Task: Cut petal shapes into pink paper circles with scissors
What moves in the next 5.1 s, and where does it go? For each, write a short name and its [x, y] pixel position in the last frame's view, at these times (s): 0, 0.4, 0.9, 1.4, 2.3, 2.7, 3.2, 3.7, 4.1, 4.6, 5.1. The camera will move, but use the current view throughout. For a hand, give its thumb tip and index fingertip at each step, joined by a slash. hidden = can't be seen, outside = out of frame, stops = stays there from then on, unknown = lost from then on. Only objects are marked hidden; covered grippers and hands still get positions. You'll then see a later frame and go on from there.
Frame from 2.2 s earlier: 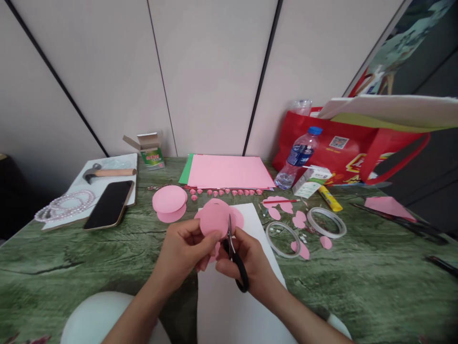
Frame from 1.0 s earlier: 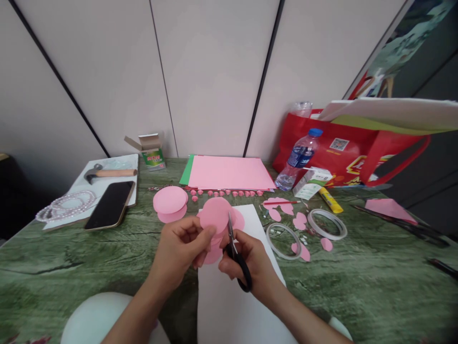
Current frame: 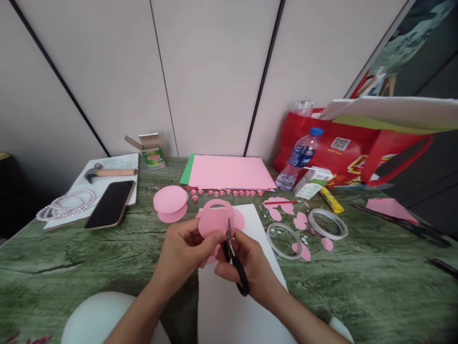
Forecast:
left hand: [221, 234]/[214, 247] [219, 232]/[216, 242] [218, 229]/[213, 238] [212, 225]/[208, 236] [219, 233]/[215, 243] [217, 231]/[209, 245] [213, 227]/[205, 238] [214, 226]/[208, 243] [219, 233]/[212, 248] [215, 230]/[207, 244] [209, 224]/[205, 234]
right hand: [213, 274]/[220, 246] [213, 273]/[220, 250] [215, 269]/[222, 251] [215, 267]/[223, 255] [212, 274]/[220, 249] [212, 277]/[222, 254] [214, 272]/[223, 256] [208, 273]/[219, 260] [214, 271]/[221, 248] [215, 268]/[222, 251] [215, 271]/[223, 255]

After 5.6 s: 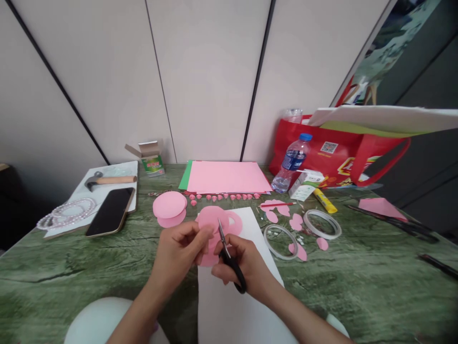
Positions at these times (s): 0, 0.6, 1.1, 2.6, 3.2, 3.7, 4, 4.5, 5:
black-handled scissors: [227, 255] [230, 250] [242, 231] [286, 207] [261, 215] [253, 223] [262, 214] [255, 222] [251, 229]
pink paper circle: [211, 222] [216, 232] [221, 241] [212, 259] stops
pink paper circle: [169, 204] [169, 204] [169, 204] [169, 205] [169, 206] [166, 195] [176, 190] [230, 220] [211, 212]
left hand: [213, 229]/[206, 251] [217, 234]/[205, 253] [219, 238]/[208, 250] [176, 216]/[178, 212] [174, 212]/[177, 216] [161, 200]/[162, 200] [172, 199]/[171, 197] [225, 231]/[224, 225] [214, 221]/[214, 224]
right hand: [209, 273]/[218, 256] [214, 262]/[219, 250] [228, 237]/[231, 225] [274, 203]/[278, 200] [250, 216]/[250, 214] [242, 227]/[243, 219] [251, 216]/[251, 212] [238, 227]/[242, 219] [235, 237]/[237, 222]

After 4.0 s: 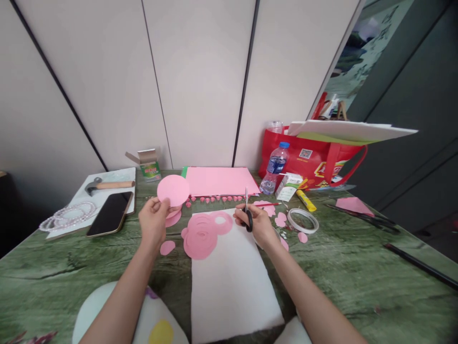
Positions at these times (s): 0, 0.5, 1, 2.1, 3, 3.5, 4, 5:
black-handled scissors: [247, 210] [240, 216] [236, 222] [222, 238] stops
pink paper circle: [173, 191] [217, 212] [203, 207] stops
left hand: [169, 199]/[168, 198] [214, 224]/[214, 220] [205, 216]/[206, 220] [209, 218]/[209, 229] [209, 220]/[209, 236] stops
right hand: [237, 212]/[238, 209] [225, 220]/[230, 214] [222, 229]/[225, 217] [208, 247]/[213, 238] [210, 245]/[214, 237] [207, 245]/[213, 239] [209, 244]/[215, 236] [208, 242]/[215, 242]

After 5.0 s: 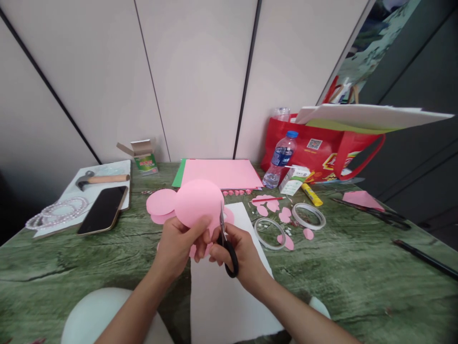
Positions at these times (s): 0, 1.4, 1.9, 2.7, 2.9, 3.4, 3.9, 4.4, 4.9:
left hand: [209, 219]/[208, 242] [210, 221]/[208, 244] [214, 225]/[203, 248] [208, 222]/[206, 241] [212, 224]/[206, 246] [213, 227]/[201, 248] stops

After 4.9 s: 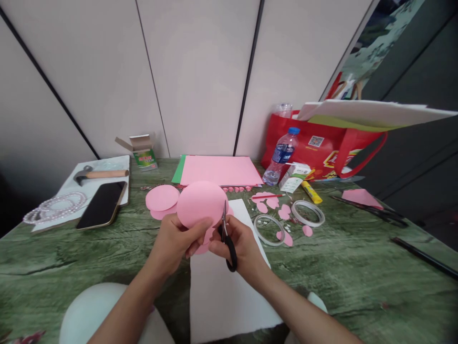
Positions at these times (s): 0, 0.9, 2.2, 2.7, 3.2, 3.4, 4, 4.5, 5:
left hand: [211, 221]/[200, 243] [205, 217]/[197, 237] [209, 220]/[197, 237] [206, 216]/[206, 235] [213, 223]/[198, 239] [212, 223]/[198, 238] [208, 221]/[195, 237] [211, 223]/[198, 240] [211, 223]/[205, 233]

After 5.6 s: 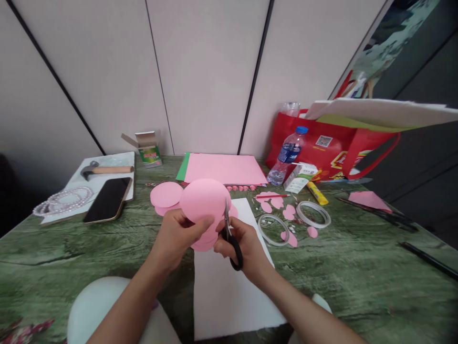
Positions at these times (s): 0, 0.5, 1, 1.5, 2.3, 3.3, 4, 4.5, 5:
black-handled scissors: [230, 236] [229, 236] [230, 234] [230, 233] [230, 233] [230, 227] [233, 216] [232, 217] [232, 219]
pink paper circle: [205, 202] [207, 202] [208, 202] [208, 200] [209, 204] [208, 201] [215, 194] stops
left hand: [213, 219]/[204, 230] [215, 219]/[203, 238] [216, 218]/[202, 235] [212, 217]/[200, 231] [217, 221]/[205, 234] [213, 212]/[204, 225] [223, 203]/[217, 216] stops
right hand: [211, 246]/[219, 234] [211, 247]/[219, 225] [212, 245]/[223, 216] [215, 242]/[222, 217] [212, 248]/[222, 223] [214, 237]/[223, 225] [218, 223]/[225, 210] [217, 223]/[225, 214] [217, 225]/[226, 218]

